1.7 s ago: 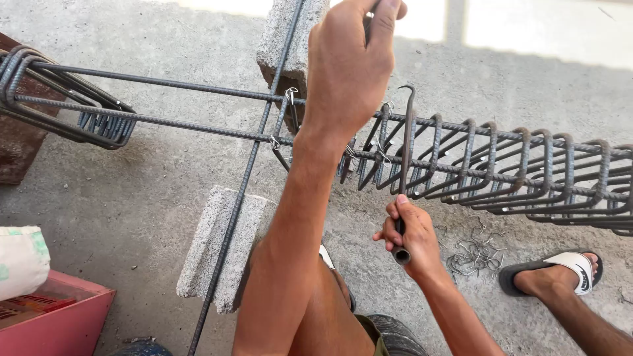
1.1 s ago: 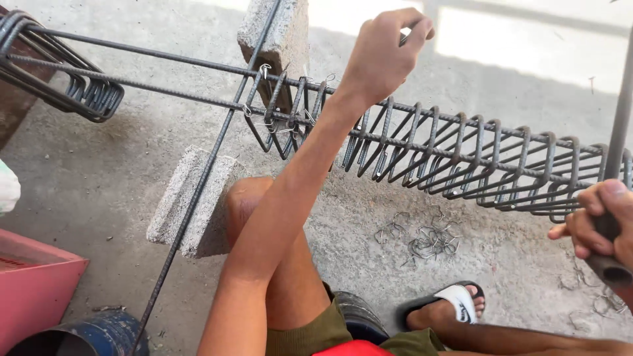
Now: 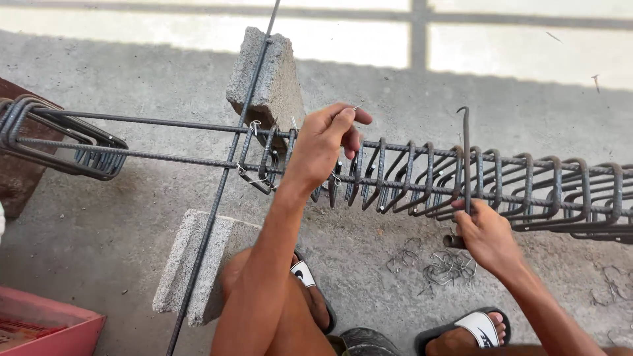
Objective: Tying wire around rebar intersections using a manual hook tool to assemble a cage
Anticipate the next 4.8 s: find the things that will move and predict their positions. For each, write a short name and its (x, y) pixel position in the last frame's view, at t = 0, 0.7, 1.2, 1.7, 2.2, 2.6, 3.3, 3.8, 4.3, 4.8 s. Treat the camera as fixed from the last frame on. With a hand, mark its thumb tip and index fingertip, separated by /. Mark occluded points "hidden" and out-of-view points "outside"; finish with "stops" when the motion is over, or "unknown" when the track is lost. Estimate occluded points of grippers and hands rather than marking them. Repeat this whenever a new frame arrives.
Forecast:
T-handled metal hook tool: (467, 178) (442, 166) stops
short piece of tie wire: (356, 108) (398, 137) (428, 193) (450, 212) (478, 236) (477, 240) (469, 238) (466, 235) (454, 224) (463, 203)
left hand: (350, 113)/(370, 124) (393, 135)/(405, 148) (426, 165)/(428, 177) (466, 198)/(451, 223) (474, 223)/(446, 254) (472, 242)/(426, 254) (473, 226)/(445, 258) (467, 229)/(416, 238) (462, 220)/(445, 252) (457, 197)/(444, 225)
right hand: (460, 212)/(453, 210) (436, 203)/(446, 174) (444, 217)/(442, 191) (475, 205)/(459, 199) (489, 229)/(470, 253) (479, 241)/(478, 262) (472, 229)/(450, 261) (463, 227)/(490, 267) (460, 220)/(451, 264) (475, 218)/(463, 208)

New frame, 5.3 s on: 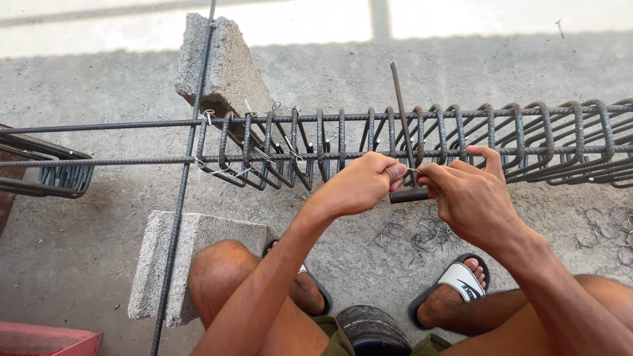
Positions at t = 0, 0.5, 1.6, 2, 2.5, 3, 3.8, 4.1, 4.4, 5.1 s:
short piece of tie wire: (412, 170) (412, 183) (398, 190) (408, 165) (416, 165) (414, 171) (413, 171) (421, 167) (424, 168) (400, 179)
left hand: (399, 170)/(383, 191) (400, 188)/(384, 210) (387, 182)/(385, 188) (410, 172)/(424, 169) (400, 158)/(421, 144) (401, 159)/(417, 170) (400, 167)/(395, 164) (408, 171)/(410, 161) (413, 172)/(411, 171) (415, 190)/(407, 190)
right hand: (438, 186)/(422, 172) (439, 194)/(424, 182) (411, 196)/(406, 193) (432, 184)/(421, 187) (430, 184)/(417, 189) (426, 183)/(411, 194) (431, 182)/(421, 187) (434, 181)/(424, 188) (433, 183)/(423, 187) (425, 197)/(423, 204)

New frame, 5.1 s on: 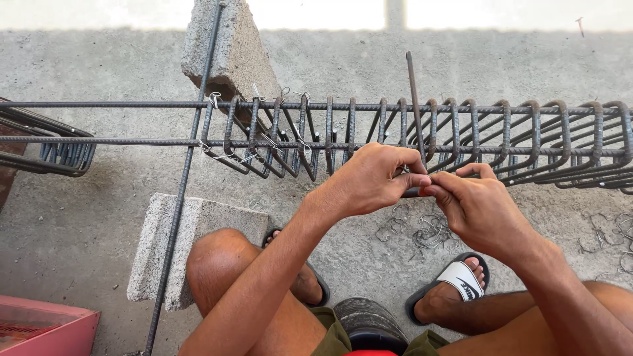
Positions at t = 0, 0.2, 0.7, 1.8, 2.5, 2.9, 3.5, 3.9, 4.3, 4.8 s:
short piece of tie wire: (408, 172) (406, 175) (395, 185) hidden (421, 183) (411, 177) (413, 180) hidden hidden hidden
left hand: (422, 183)/(415, 183) (415, 190)/(417, 192) (411, 202)/(410, 202) (436, 171)/(409, 191) (420, 175)/(413, 183) (415, 177)/(413, 185) (412, 164)/(405, 183) (404, 158)/(412, 148) (421, 173)/(429, 167) (412, 165)/(426, 181)
right hand: (432, 192)/(429, 199) (430, 198)/(427, 200) (432, 204)/(424, 201) (439, 181)/(449, 216) (429, 204)/(431, 211) (438, 205)/(421, 188) (441, 204)/(428, 193) (420, 187)/(434, 201) (416, 187)/(421, 200) (431, 182)/(445, 216)

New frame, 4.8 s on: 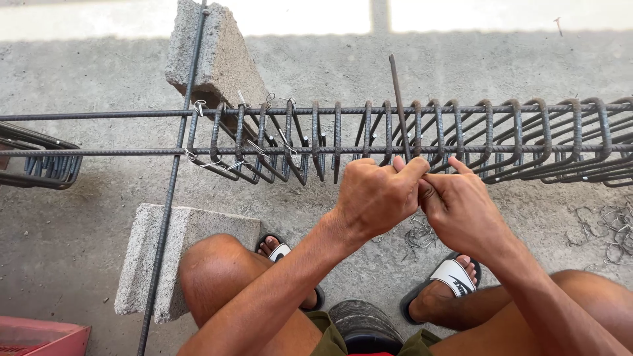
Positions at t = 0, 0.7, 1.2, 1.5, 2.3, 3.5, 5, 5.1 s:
short piece of tie wire: hidden (428, 160) (416, 167) (412, 163) (406, 161) (407, 167) (427, 149) (422, 154)
left hand: (396, 164)/(410, 179) (420, 161)/(431, 147) (425, 154)/(408, 172) (420, 142)/(416, 167) (399, 127)/(413, 160) (407, 132)/(405, 168) (404, 125)/(417, 143) (400, 121)/(408, 144)
right hand: (416, 180)/(431, 213) (435, 174)/(424, 196) (420, 182)/(410, 194) (417, 169)/(424, 205) (408, 174)/(413, 197) (408, 183)/(407, 200) (443, 177)/(420, 171) (439, 183)/(415, 178)

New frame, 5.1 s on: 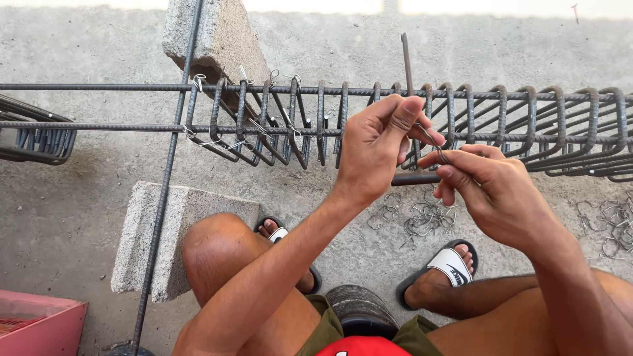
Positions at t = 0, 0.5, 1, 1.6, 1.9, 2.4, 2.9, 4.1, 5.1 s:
short piece of tie wire: (434, 143) (425, 136) (425, 140) (422, 139) (433, 135) (426, 123) (429, 119) (399, 127) (335, 104)
left hand: (415, 107)/(421, 133) (399, 94)/(412, 120) (411, 102)/(416, 128) (411, 98)/(419, 127) (432, 119)/(432, 127) (438, 131)/(429, 130) (444, 142)/(435, 121) (365, 51)/(357, 91) (310, 78)/(312, 80)
right hand: (449, 175)/(424, 169) (440, 163)/(426, 164) (436, 170)/(421, 160) (438, 169)/(423, 173) (446, 155)/(427, 162) (439, 165)/(429, 175) (447, 160)/(433, 172) (432, 156)/(434, 150) (341, 103)/(351, 108)

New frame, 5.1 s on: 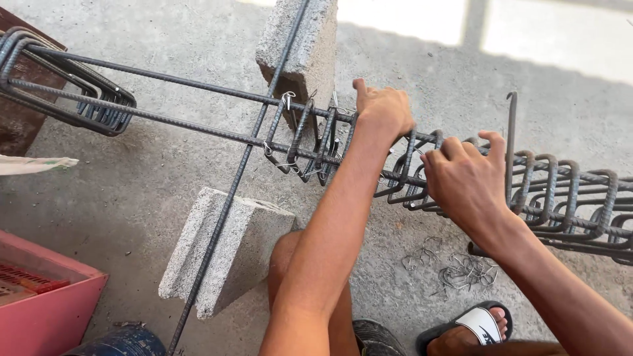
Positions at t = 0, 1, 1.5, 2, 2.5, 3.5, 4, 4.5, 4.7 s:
T-handled metal hook tool: (509, 168) (509, 168) (509, 168) (509, 168) (509, 168) (515, 184) (487, 248) (465, 238) (460, 236)
short piece of tie wire: (420, 153) hidden hidden hidden (434, 136) hidden hidden hidden hidden
left hand: (393, 115)/(390, 115) (409, 102)/(404, 93) (439, 134)/(423, 137) (432, 157)/(422, 126) (434, 139)/(422, 128) (423, 119)/(423, 119) (400, 115)/(405, 117) (412, 120)/(414, 120) (417, 123)/(418, 120)
right hand: (428, 155)/(436, 162) (441, 138)/(443, 143) (444, 129)/(434, 131) (433, 140)/(431, 141) (512, 132)/(513, 120) (502, 217)/(523, 178) (516, 283)/(466, 238) (489, 270)/(444, 232) (481, 266)/(439, 227)

